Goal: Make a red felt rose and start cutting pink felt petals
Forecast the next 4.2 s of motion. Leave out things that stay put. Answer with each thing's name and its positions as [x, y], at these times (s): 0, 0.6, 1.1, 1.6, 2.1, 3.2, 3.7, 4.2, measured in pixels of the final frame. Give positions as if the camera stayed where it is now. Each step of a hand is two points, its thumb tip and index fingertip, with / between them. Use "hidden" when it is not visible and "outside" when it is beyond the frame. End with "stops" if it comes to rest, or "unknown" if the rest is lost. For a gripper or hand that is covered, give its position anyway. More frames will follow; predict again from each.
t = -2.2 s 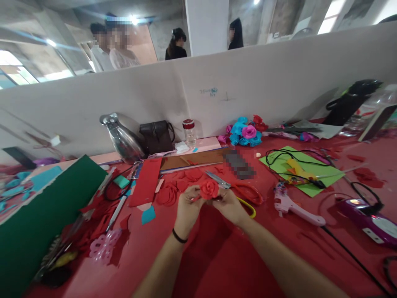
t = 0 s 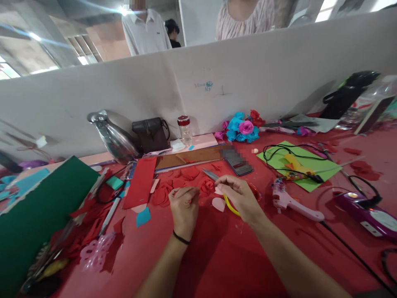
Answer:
red felt rose: [207, 187] [209, 186] [208, 188] [205, 197] [204, 192] [201, 183] [196, 178] [195, 173]
yellow-handled scissors: [225, 191] [225, 191] [225, 191] [225, 191] [225, 191] [225, 191] [218, 196] [203, 219]
left hand: [194, 192]/[201, 193] [200, 191]/[203, 195] [199, 194]/[205, 201] [207, 194]/[209, 202] [208, 195]/[209, 201] [196, 190]/[199, 190] [184, 185]/[190, 182] [186, 187]/[190, 183]
right hand: [217, 186]/[216, 190] [218, 185]/[220, 189] [216, 191]/[215, 189] [219, 197]/[214, 198] [215, 200]/[210, 200] [231, 194]/[228, 192] [244, 202]/[237, 189] [228, 217]/[229, 193]

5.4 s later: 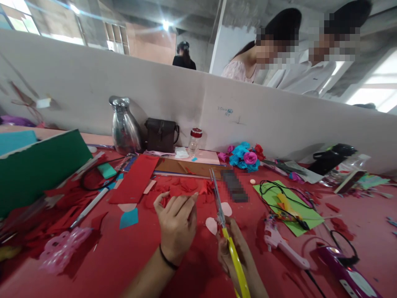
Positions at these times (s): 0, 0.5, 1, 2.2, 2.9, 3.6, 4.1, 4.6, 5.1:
red felt rose: [208, 188] [207, 192] [205, 194] [196, 185] [216, 206] [215, 208] [209, 207] [210, 205] [213, 207]
yellow-handled scissors: hidden [231, 236] [240, 243] [225, 218] [238, 215] stops
left hand: [192, 201]/[200, 197] [183, 200]/[195, 197] [183, 196]/[195, 196] [188, 194]/[190, 193] [202, 209]/[207, 212] [201, 210]/[205, 215] [199, 210]/[203, 212] [198, 210]/[203, 211] [201, 209]/[206, 212]

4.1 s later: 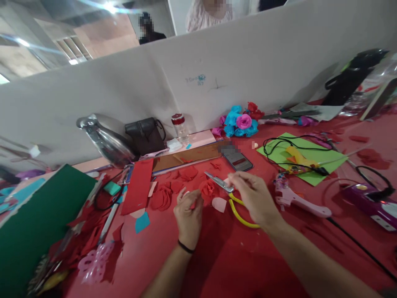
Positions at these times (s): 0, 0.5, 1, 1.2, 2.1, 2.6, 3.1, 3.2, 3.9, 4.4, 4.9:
red felt rose: [208, 191] [208, 189] [210, 190] [210, 192] [211, 195] [212, 197] [213, 198] [212, 198] [210, 196] stops
left hand: [199, 197]/[203, 197] [197, 198]/[202, 197] [199, 196]/[205, 197] [198, 194]/[204, 197] [198, 196]/[207, 200] [200, 197]/[209, 198] [199, 199]/[209, 202] [197, 199]/[206, 203] [199, 201]/[205, 205] [202, 203]/[207, 206] [203, 201]/[208, 201]
right hand: [230, 177]/[230, 190] [218, 185]/[215, 183] [222, 187]/[221, 183] [219, 191]/[219, 192] [218, 196]/[216, 198] [218, 194]/[217, 200] [219, 193]/[218, 198] [220, 191]/[219, 195] [218, 198]/[219, 199] [217, 200]/[207, 193] [220, 197]/[211, 189]

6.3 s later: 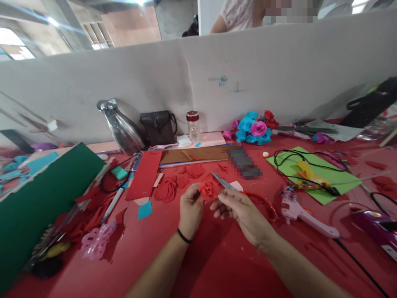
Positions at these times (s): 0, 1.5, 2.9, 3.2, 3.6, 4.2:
red felt rose: [208, 189] [212, 188] [211, 192] [211, 192] [205, 187] [191, 179]
left hand: [208, 193]/[209, 191] [213, 197]/[213, 198] [205, 198]/[210, 195] [204, 198]/[210, 194] [206, 194]/[208, 194] [195, 183]/[194, 181]
right hand: [217, 196]/[216, 203] [222, 195]/[226, 202] [218, 203]/[221, 204] [221, 198]/[223, 202] [218, 205]/[218, 205] [210, 202]/[212, 211]

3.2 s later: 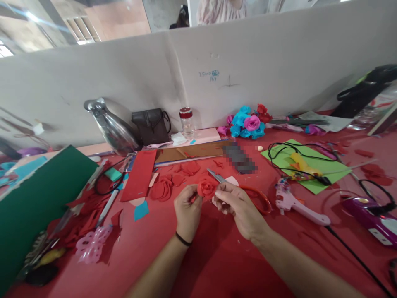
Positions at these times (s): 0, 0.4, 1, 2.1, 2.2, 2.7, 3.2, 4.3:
red felt rose: [206, 189] [201, 184] [186, 177] [194, 177] [194, 177] [198, 175] [198, 177] [200, 179]
pink hot glue gun: [293, 203] [293, 203] [293, 203] [293, 203] [291, 204] [283, 183] [226, 195] [223, 209]
left hand: [200, 195]/[205, 191] [201, 191]/[203, 191] [189, 181]/[189, 179] [195, 183]/[195, 184] [195, 184]/[195, 185] [196, 185]/[198, 188] stops
right hand: [215, 194]/[218, 198] [213, 201]/[213, 201] [205, 199]/[208, 207] [303, 214]/[297, 203] [303, 213]/[297, 202] [272, 191]/[273, 195] [224, 202]/[227, 206] [234, 204]/[232, 206]

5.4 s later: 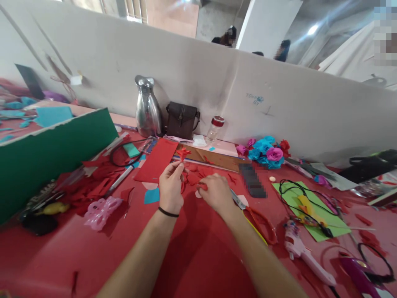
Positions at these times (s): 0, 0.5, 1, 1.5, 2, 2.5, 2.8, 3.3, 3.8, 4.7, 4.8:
red felt rose: [184, 153] [188, 156] [211, 170] [211, 169] [219, 173] [209, 170] [212, 171] [223, 178] [227, 180] [232, 183] [233, 183]
red felt petal: [200, 186] [210, 181] [221, 182] [221, 184] [222, 181] [230, 181] [227, 182] [220, 187] [225, 186] [231, 189] [232, 189]
left hand: [186, 164]/[183, 164] [190, 166]/[187, 167] [210, 181]/[207, 179] [209, 180]/[207, 178] [215, 183]/[213, 182] [209, 180]/[204, 178] [214, 181]/[210, 181] [223, 192]/[222, 191] [227, 192]/[226, 196] [230, 194]/[232, 198] [229, 194]/[232, 197]
right hand: [200, 187]/[199, 186] [211, 177]/[207, 182] [223, 187]/[221, 188] [224, 189]/[222, 190] [223, 190]/[222, 189] [232, 186]/[238, 189] [229, 186]/[229, 186] [220, 189]/[221, 190] [224, 187]/[227, 189] [231, 188]/[233, 190] [231, 188]/[233, 190]

